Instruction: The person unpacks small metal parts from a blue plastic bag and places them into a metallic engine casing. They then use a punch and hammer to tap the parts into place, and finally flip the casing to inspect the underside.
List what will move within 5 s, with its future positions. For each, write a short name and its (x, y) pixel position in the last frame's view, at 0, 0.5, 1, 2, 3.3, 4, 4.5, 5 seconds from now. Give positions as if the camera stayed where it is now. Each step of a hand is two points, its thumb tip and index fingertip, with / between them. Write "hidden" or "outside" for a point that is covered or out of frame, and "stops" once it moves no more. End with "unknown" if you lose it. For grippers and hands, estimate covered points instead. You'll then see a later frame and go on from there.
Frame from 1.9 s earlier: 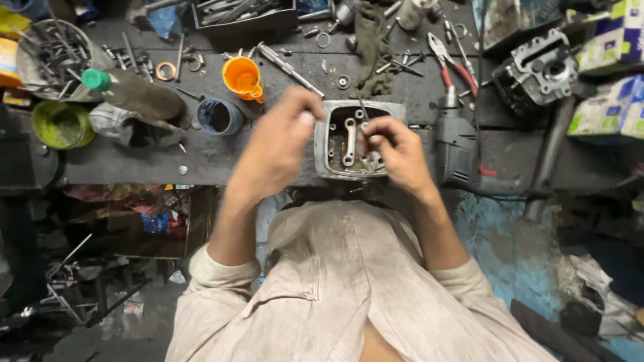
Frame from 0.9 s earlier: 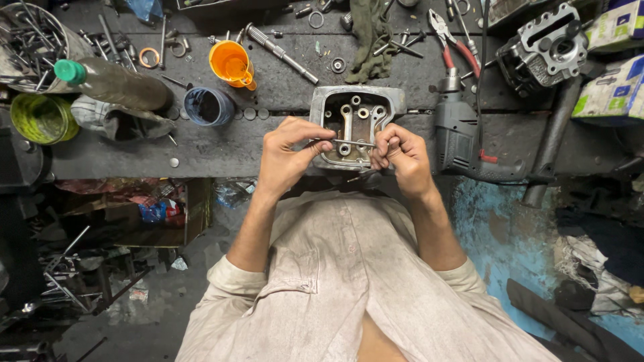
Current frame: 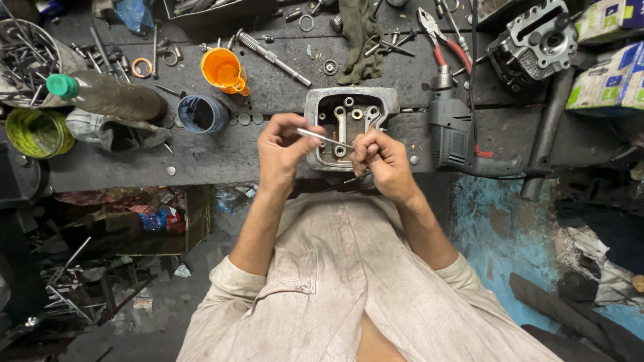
thin steel engine valve: (332, 142) (308, 140) (305, 143) (335, 125) (375, 150) (348, 135) (341, 137) (331, 131)
small metal valve guide sleeve: (310, 134) (295, 133) (287, 135) (338, 120) (313, 114) (324, 120) (339, 135) (328, 129)
left hand: (326, 145)/(318, 127) (309, 142)/(310, 137) (308, 145)/(308, 140) (333, 129)/(341, 123) (315, 116)/(320, 102) (322, 121)/(333, 115) (338, 135)/(357, 133) (332, 129)/(341, 128)
right hand: (364, 147)/(359, 159) (349, 162)/(342, 171) (345, 167)/(336, 173) (348, 146)/(358, 123) (374, 146)/(363, 127) (381, 147)/(367, 144) (360, 150)/(359, 140) (357, 157)/(356, 148)

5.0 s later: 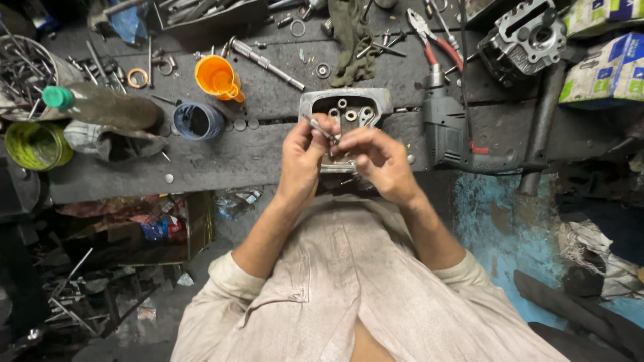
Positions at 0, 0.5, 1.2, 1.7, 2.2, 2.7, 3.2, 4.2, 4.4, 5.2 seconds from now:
metal engine casing: (345, 129) (345, 129) (345, 129) (345, 129) (345, 129) (345, 129) (343, 148) stops
thin steel engine valve: (325, 132) (373, 146) (397, 9) hidden hidden hidden hidden hidden hidden hidden
small metal valve guide sleeve: (321, 129) (334, 164) (328, 162) (311, 148) (331, 138) (352, 129) stops
steel punch: (268, 65) (268, 65) (268, 65) (268, 65) (268, 65) (268, 65) (268, 65) (270, 69) (278, 82) (282, 107)
black-handled hammer: (543, 121) (543, 121) (543, 121) (543, 121) (543, 121) (543, 121) (543, 121) (543, 121) (543, 121) (549, 101)
left hand: (326, 130)/(335, 129) (342, 190)/(354, 130) (330, 174)/(338, 157) (307, 156)/(306, 144) (342, 112)/(363, 87) (325, 92)/(328, 76) (311, 113)/(315, 103) (280, 53)/(241, 31) (282, 76)/(264, 51) (273, 107)/(287, 101)
right hand: (352, 157)/(351, 147) (346, 144)/(372, 104) (387, 8)/outside (410, 20)/(421, 2) (439, 113)/(441, 105) (390, 107)/(393, 88) (371, 120)/(376, 94) (368, 119)/(377, 93) (369, 121)/(378, 95) (536, 82)/(566, 76)

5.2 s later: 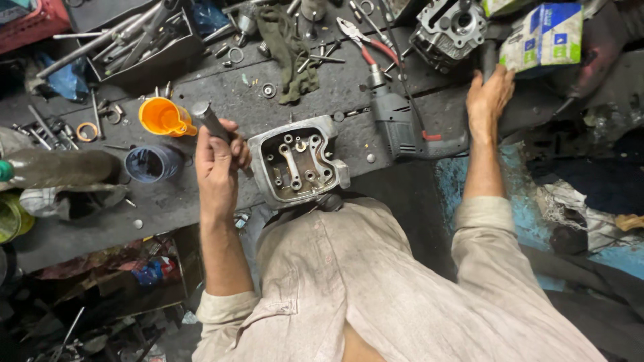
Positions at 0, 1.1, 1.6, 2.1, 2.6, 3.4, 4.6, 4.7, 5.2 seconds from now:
steel punch: (223, 137) (255, 103) (284, 102) (289, 106) stops
black-handled hammer: (489, 78) (541, 65) (515, 89) (460, 122) (416, 127) (398, 149) (406, 105) (408, 108) (392, 121)
left hand: (215, 138)/(231, 128) (241, 101)/(262, 89) (277, 97)/(295, 88) (297, 83)/(295, 95) (304, 86)/(295, 112) (307, 91)/(300, 116) (313, 95)/(300, 116) stops
right hand: (474, 63)/(500, 52) (619, 49)/(566, 44) (542, 101)/(507, 62) (465, 130)/(442, 105) (412, 134)/(394, 120) (362, 110)/(356, 123) (330, 22)/(321, 54) (327, 21)/(313, 50) (312, 61)/(322, 87)

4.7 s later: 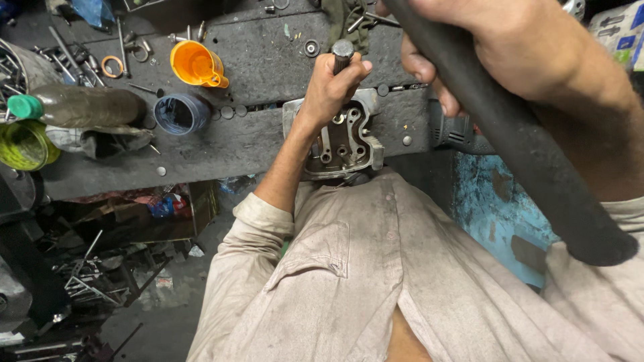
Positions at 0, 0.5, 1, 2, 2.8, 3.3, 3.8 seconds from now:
black-handled hammer: (493, 116) (463, 120) (465, 119) (460, 133) (459, 130) (458, 74) (491, 101)
left hand: (365, 63)/(344, 85) (364, 64)/(346, 85) (362, 66)/(344, 88) (364, 75)/(346, 90) stops
right hand: outside/(391, 21) (386, 34)/(388, 64) (384, 25)/(376, 54) (380, 43)/(378, 76) (377, 60)/(369, 79) (421, 11)/(408, 21) (426, 8)/(407, 43)

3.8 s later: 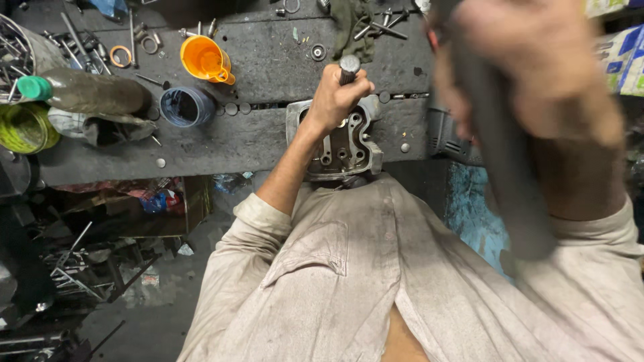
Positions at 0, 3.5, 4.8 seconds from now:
black-handled hammer: (493, 111) (470, 115) hidden
right hand: (437, 20)/(416, 51) (424, 52)/(413, 57) unknown

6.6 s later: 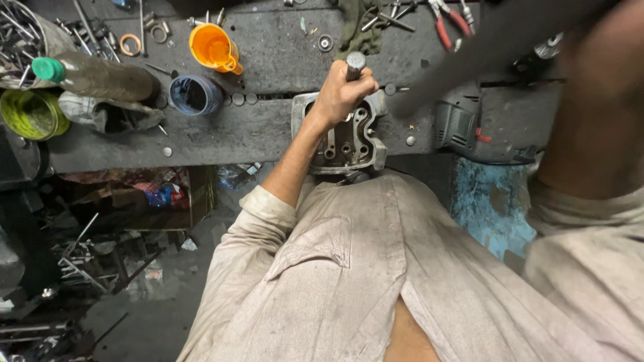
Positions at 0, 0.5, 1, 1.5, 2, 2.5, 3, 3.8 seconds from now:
black-handled hammer: (493, 45) (498, 108) (438, 128) (528, 82) (464, 135) (509, 59) (492, 124) (479, 126)
right hand: outside/(475, 11) (483, 19)/(463, 55) (399, 61)/(395, 79) (548, 3)/(516, 19) (416, 60)/(412, 82) outside/(467, 12) (458, 41)/(439, 59) (448, 40)/(433, 63)

